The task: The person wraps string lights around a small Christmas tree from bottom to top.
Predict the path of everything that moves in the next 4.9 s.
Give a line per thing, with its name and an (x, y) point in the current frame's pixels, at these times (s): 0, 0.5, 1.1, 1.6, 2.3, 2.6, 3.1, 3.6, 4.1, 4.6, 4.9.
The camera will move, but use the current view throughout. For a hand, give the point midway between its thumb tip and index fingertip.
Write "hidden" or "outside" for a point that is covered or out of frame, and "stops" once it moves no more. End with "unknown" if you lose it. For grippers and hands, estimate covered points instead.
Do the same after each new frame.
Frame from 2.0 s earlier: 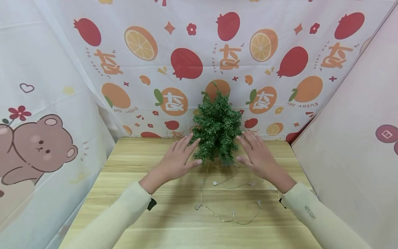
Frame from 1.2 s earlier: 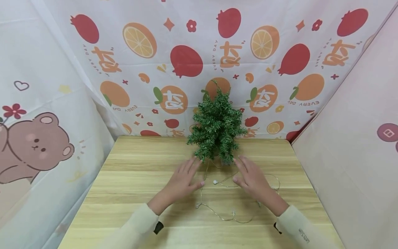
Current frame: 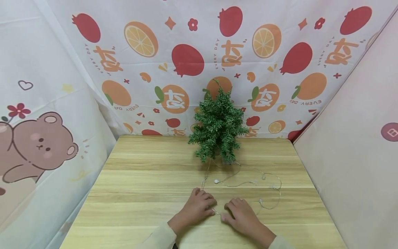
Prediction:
string lights with ball and snowflake bulbs: (218, 214) (220, 213) (220, 211) (219, 205) (224, 191) (227, 184) (227, 174) (230, 167) (232, 157) (237, 151) (245, 149)
left hand: (205, 209) (205, 213) (202, 208) (194, 200) (189, 189) (186, 180) (179, 167) (178, 156) (180, 148) (184, 145) (189, 146)
right hand: (212, 214) (217, 220) (216, 215) (222, 209) (230, 192) (234, 187) (235, 182) (238, 175) (246, 164) (255, 156) (260, 150)

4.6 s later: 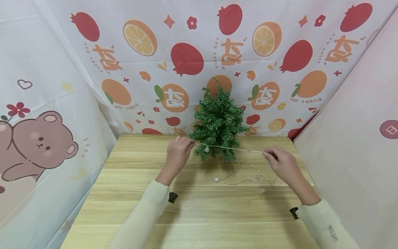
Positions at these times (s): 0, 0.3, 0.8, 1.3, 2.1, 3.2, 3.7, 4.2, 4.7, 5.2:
string lights with ball and snowflake bulbs: (236, 149) (243, 146) (247, 142) (252, 137) (255, 134) (265, 132) (265, 131) (269, 134) (276, 137) (284, 142)
left hand: (184, 143) (189, 144) (193, 146) (195, 146) (204, 148) (253, 126) (254, 129) (253, 127) (255, 125) (255, 122)
right hand: (255, 154) (260, 149) (265, 142) (265, 134) (258, 129) (257, 128) (256, 130) (264, 138) (274, 148) (291, 160)

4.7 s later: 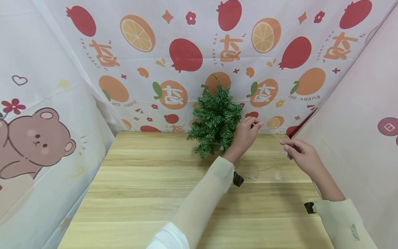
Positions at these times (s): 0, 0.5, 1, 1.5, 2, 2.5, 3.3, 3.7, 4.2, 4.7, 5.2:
string lights with ball and snowflake bulbs: (275, 135) (283, 140) (282, 137) (281, 134) (281, 138) (288, 141) (288, 142) (287, 131) (283, 124) (278, 121) (269, 118)
left hand: (253, 123) (254, 119) (253, 116) (249, 114) (253, 117) (253, 125) (264, 122) (278, 114) (276, 121) (271, 118) (263, 102)
right hand: (273, 146) (289, 157) (300, 165) (309, 170) (312, 160) (309, 139) (293, 123) (282, 124) (274, 123) (269, 122) (259, 124)

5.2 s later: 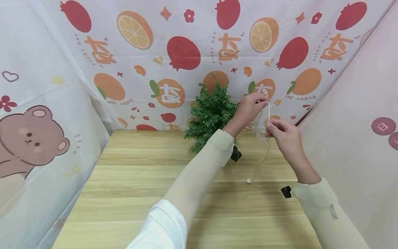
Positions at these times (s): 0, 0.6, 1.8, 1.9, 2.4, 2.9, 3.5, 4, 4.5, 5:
string lights with ball and snowflake bulbs: (266, 118) (260, 105) (251, 84) (250, 84) (243, 80) (236, 82) (240, 83) (245, 85) (234, 87) (220, 88)
left hand: (260, 101) (250, 84) (237, 59) (237, 56) (227, 47) (214, 45) (219, 51) (227, 54) (215, 57) (199, 55)
right hand: (256, 123) (250, 123) (248, 120) (246, 119) (241, 120) (240, 123) (245, 123) (250, 123) (237, 121) (222, 124)

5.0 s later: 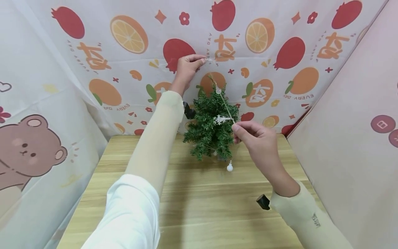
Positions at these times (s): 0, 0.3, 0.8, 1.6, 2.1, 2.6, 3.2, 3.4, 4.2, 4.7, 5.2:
string lights with ball and snowflake bulbs: (218, 91) (210, 93) (200, 101) (194, 116) (190, 122) (192, 138) (205, 140) (210, 142) (228, 132) (232, 132) (232, 133)
left hand: (195, 57) (188, 63) (179, 72) (172, 91) (164, 98) (165, 107) (169, 120) (172, 122) (182, 129) (187, 131) (188, 131)
right hand: (223, 128) (213, 132) (201, 142) (196, 156) (202, 160) (208, 163) (233, 153) (241, 148) (270, 125) (274, 116) (265, 120)

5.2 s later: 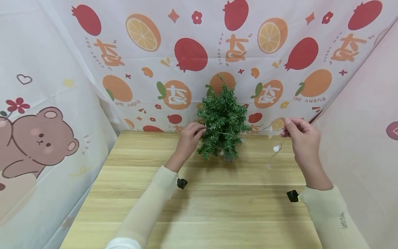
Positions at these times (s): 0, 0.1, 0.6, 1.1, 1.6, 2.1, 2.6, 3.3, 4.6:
string lights with ball and snowflake bulbs: (240, 133) (241, 134) (253, 133) (257, 135) (258, 128) (256, 117) (251, 112) (249, 100) (224, 83)
left hand: (196, 130) (201, 129) (244, 128) (249, 128) (250, 118) (248, 102) (244, 92) (243, 76) (219, 66)
right hand: (275, 121) (272, 122) (252, 129) (249, 129) (249, 136) (247, 142) (241, 144) (237, 134) (211, 91)

